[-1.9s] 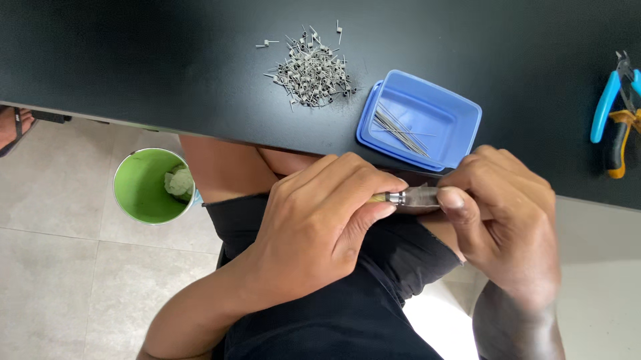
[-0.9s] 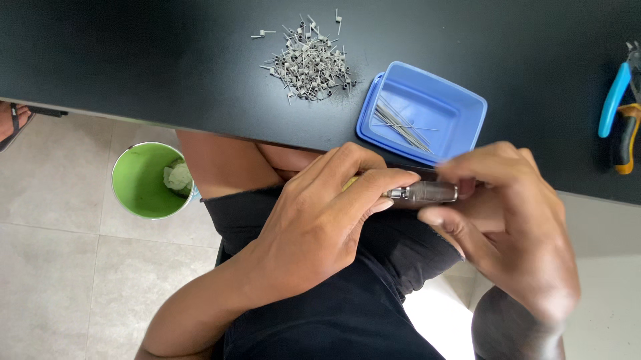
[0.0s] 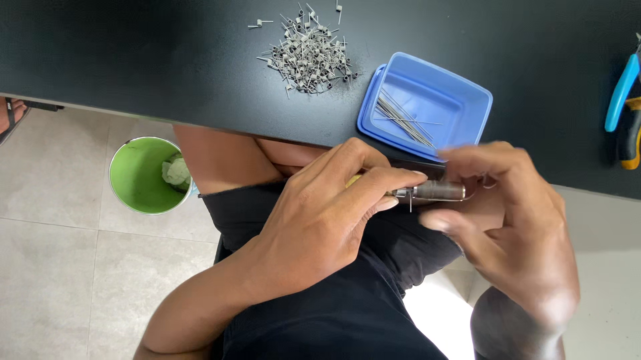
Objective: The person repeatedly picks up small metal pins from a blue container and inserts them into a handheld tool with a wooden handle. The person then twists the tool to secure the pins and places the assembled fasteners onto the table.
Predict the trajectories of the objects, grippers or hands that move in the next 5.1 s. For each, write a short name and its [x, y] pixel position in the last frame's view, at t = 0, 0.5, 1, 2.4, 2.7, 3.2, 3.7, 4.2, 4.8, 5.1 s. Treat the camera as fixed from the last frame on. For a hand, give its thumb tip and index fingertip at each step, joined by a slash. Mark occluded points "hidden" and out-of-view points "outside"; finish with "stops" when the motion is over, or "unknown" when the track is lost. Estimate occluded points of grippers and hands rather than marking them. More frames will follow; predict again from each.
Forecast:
yellow wooden-handled rod tool: [356, 181] [344, 169] [256, 130] [365, 244] [364, 254] [367, 257] [352, 200] [360, 203] [386, 198] [378, 196]
dark metal winding cylinder: [439, 190] [435, 186] hidden hidden hidden hidden [456, 200] [432, 204] [438, 196] [440, 195]
thin metal wire pin: [411, 199] [404, 179] hidden hidden hidden hidden hidden hidden hidden hidden
thin metal wire pin: hidden hidden hidden [411, 240] [423, 235] [431, 232] [386, 155] [396, 222] [401, 213] [416, 186]
left hand: [388, 186]/[419, 174] [385, 171]/[355, 163] [287, 94]/[257, 105] [392, 259]/[396, 251] [397, 269]/[416, 265] [399, 275]/[419, 273] [377, 207]/[392, 197] [385, 213]/[400, 190] [398, 195]/[410, 187] [391, 197]/[391, 190]
right hand: [427, 222]/[451, 162] [426, 205]/[429, 179] [414, 125]/[438, 109] [415, 233]/[430, 244] [417, 238]/[434, 248] [420, 242]/[418, 251] [445, 221]/[482, 190] [432, 219]/[462, 195] [448, 203]/[444, 192] [446, 206]/[456, 184]

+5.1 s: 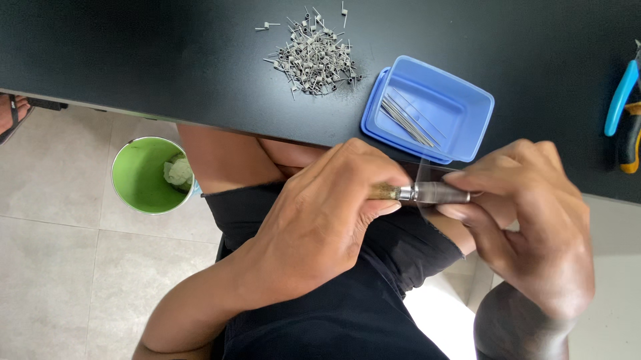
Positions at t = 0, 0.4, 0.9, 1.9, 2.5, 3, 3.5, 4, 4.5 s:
yellow wooden-handled rod tool: [383, 192] [388, 191] [399, 195] [329, 146] [334, 192] [368, 219] [370, 223] [371, 235] [370, 245]
dark metal winding cylinder: [443, 193] [446, 193] [450, 197] [489, 157] hidden hidden hidden hidden hidden
thin metal wire pin: [420, 183] [422, 191] [422, 196] [376, 156] hidden hidden hidden hidden hidden
thin metal wire pin: hidden hidden hidden hidden hidden hidden [436, 191] [420, 236] [432, 219]
left hand: [396, 193]/[396, 186] [397, 192]/[406, 180] [396, 185]/[421, 185] [361, 128]/[335, 128] [365, 183]/[348, 173] [396, 226]/[388, 222] [398, 235]/[410, 231] [402, 250]/[407, 245] [404, 263]/[421, 259]
right hand: [449, 203]/[458, 182] [445, 205]/[458, 184] [463, 202]/[456, 194] [486, 176]/[514, 146] [416, 130]/[435, 123] [422, 124]/[432, 119] [462, 191]/[465, 199] [423, 235]/[425, 247] [427, 238]/[401, 217]

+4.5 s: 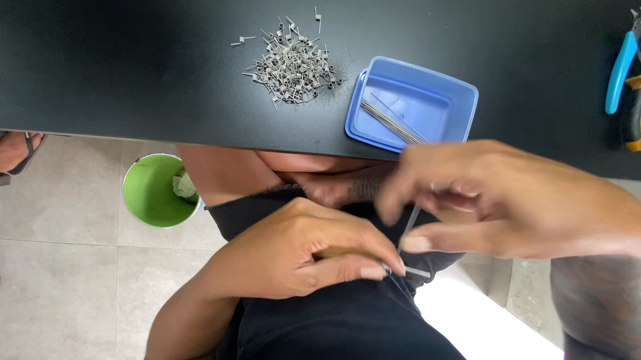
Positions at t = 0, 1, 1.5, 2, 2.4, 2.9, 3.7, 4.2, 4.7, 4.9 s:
yellow wooden-handled rod tool: [349, 255] [335, 211] [360, 203] [355, 198] [358, 196] [347, 192] [321, 167] [290, 181] [346, 226] [349, 233]
dark metal winding cylinder: hidden [409, 209] [418, 200] [423, 195] [423, 192] [429, 198] [434, 192] hidden hidden hidden
thin metal wire pin: [411, 224] [367, 175] [388, 202] [393, 177] [393, 175] [402, 202] [369, 177] outside stops
left hand: [382, 272]/[401, 266] [362, 222]/[376, 198] [358, 203]/[378, 195] [373, 202]/[369, 188] [375, 194]/[370, 188] [373, 191]/[405, 191] [353, 148]/[322, 155] [320, 161]/[297, 161] [367, 227]/[371, 225] [369, 235]/[373, 235]
right hand: [406, 243]/[383, 223] [416, 211]/[430, 211] [417, 210]/[443, 193] [428, 206]/[438, 182] [430, 205]/[435, 182] [446, 201]/[441, 208] [437, 212]/[458, 187] [398, 135]/[432, 118] [411, 139]/[424, 110] [400, 125]/[411, 116]

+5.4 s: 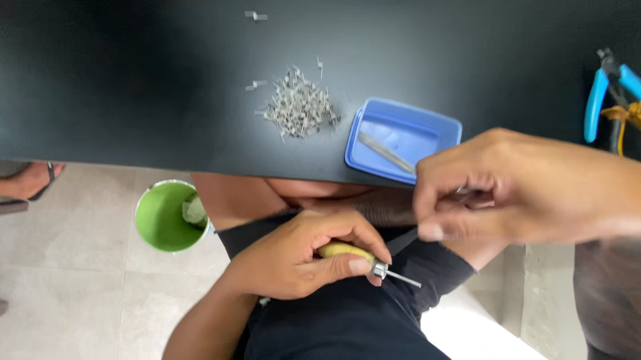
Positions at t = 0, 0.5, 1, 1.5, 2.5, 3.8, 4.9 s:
yellow wooden-handled rod tool: [349, 255] [352, 262] [337, 233] [340, 224] [365, 219] [345, 209] [267, 200]
dark metal winding cylinder: hidden hidden [455, 185] [416, 223] [411, 214] [418, 212] hidden
thin metal wire pin: [406, 238] [403, 253] [369, 194] [367, 185] [387, 243] [392, 221] hidden
left hand: [372, 263]/[384, 259] [377, 275]/[382, 267] [357, 237]/[376, 234] [361, 231]/[376, 214] [366, 213]/[388, 202] [370, 212]/[391, 200] [287, 174]/[262, 185]
right hand: [422, 234]/[438, 240] [405, 257]/[412, 268] [447, 198]/[451, 174] [406, 249]/[440, 220] [406, 240]/[413, 196] [406, 235]/[425, 185] [396, 161]/[414, 146]

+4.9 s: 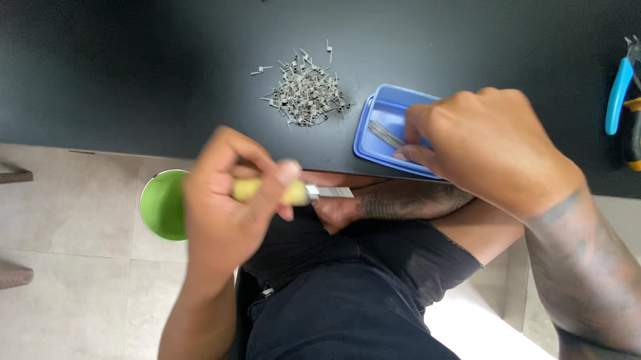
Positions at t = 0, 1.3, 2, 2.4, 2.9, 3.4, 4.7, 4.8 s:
yellow wooden-handled rod tool: [272, 191] [362, 277] [349, 224] [355, 223] [369, 216] [353, 209] [366, 208] [359, 200]
dark metal winding cylinder: hidden hidden [445, 220] [422, 219] [428, 216] [431, 215] stops
thin metal wire pin: hidden [419, 264] [379, 183] [388, 245] [400, 216] [400, 236] [414, 211] [410, 210]
left hand: [293, 164]/[268, 175] [392, 294]/[408, 286] [374, 232]/[387, 220] [375, 232]/[385, 209] [381, 218]/[384, 200] [384, 208]/[406, 205] [395, 224]/[380, 202] [395, 213]/[363, 190]
right hand: [406, 153]/[425, 138] [429, 263]/[414, 246] [433, 238]/[475, 218] [428, 236]/[445, 211] [437, 229]/[435, 210] [443, 221]/[443, 225] [436, 221]/[434, 228] [425, 223]/[424, 211]

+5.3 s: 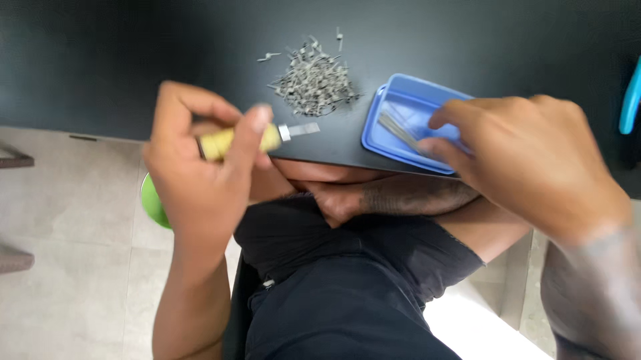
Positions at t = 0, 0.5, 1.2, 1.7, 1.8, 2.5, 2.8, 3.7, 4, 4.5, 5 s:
yellow wooden-handled rod tool: [242, 141] [349, 230] [362, 250] [362, 250] [363, 251] [353, 216] [357, 214] [386, 217] [391, 216] [395, 215] [386, 211]
dark metal winding cylinder: hidden hidden hidden hidden hidden [511, 176] [460, 213] [442, 217] [443, 216] [449, 213] [451, 210]
thin metal wire pin: hidden hidden [417, 244] [416, 244] [416, 245] [388, 170] [390, 171] [413, 218] [414, 244] [419, 236] [423, 199]
left hand: [262, 104]/[230, 123] [367, 229]/[372, 226] [391, 261]/[394, 257] [393, 262]/[393, 256] [393, 264]/[394, 257] [375, 222]/[394, 215] [382, 221]/[397, 212] [389, 218]/[407, 209] [394, 207]/[419, 202] [398, 212]/[418, 202] [403, 209]/[399, 206]
right hand: [429, 145]/[448, 128] [439, 147]/[456, 148] [423, 239]/[434, 249] [424, 240]/[429, 250] [420, 239]/[435, 250] [477, 191]/[504, 160] [447, 233]/[475, 198] [438, 225]/[466, 217] [434, 237]/[452, 191] [455, 214]/[471, 214] [462, 224]/[470, 202]

